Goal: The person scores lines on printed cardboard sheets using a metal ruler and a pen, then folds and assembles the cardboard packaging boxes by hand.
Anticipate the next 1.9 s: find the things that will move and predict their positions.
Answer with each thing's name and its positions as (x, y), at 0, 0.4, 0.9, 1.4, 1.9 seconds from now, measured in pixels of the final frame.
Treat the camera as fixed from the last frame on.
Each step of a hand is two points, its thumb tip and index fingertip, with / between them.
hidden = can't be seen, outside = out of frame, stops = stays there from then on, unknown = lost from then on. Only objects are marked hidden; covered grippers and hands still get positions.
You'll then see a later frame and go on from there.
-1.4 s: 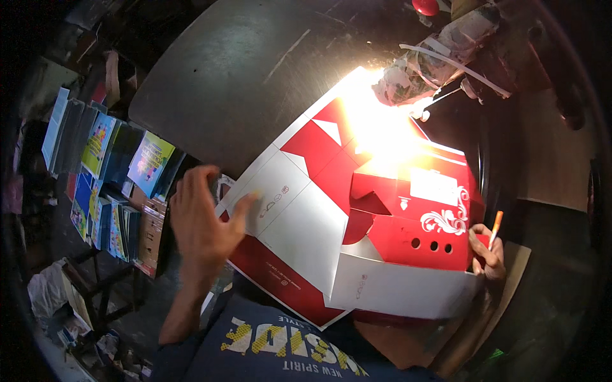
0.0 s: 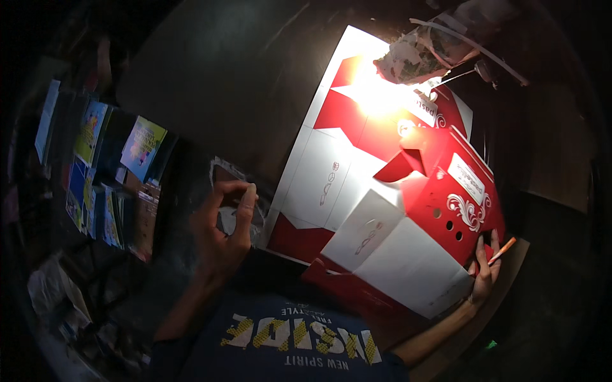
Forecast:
red and white die-cut cardboard sheet: (421, 229) (393, 201) (411, 218) (418, 207) (393, 186)
orange and white pen: (500, 252) (489, 214) (496, 219) (494, 213) (490, 197)
left hand: (251, 195)/(248, 186) (294, 173)/(298, 150) (278, 215)/(276, 207) (323, 278)/(319, 263) (305, 208)/(302, 186)
right hand: (481, 242)/(491, 228) (465, 203)/(471, 195) (474, 211)/(480, 204) (472, 206)/(476, 201) (462, 183)/(463, 185)

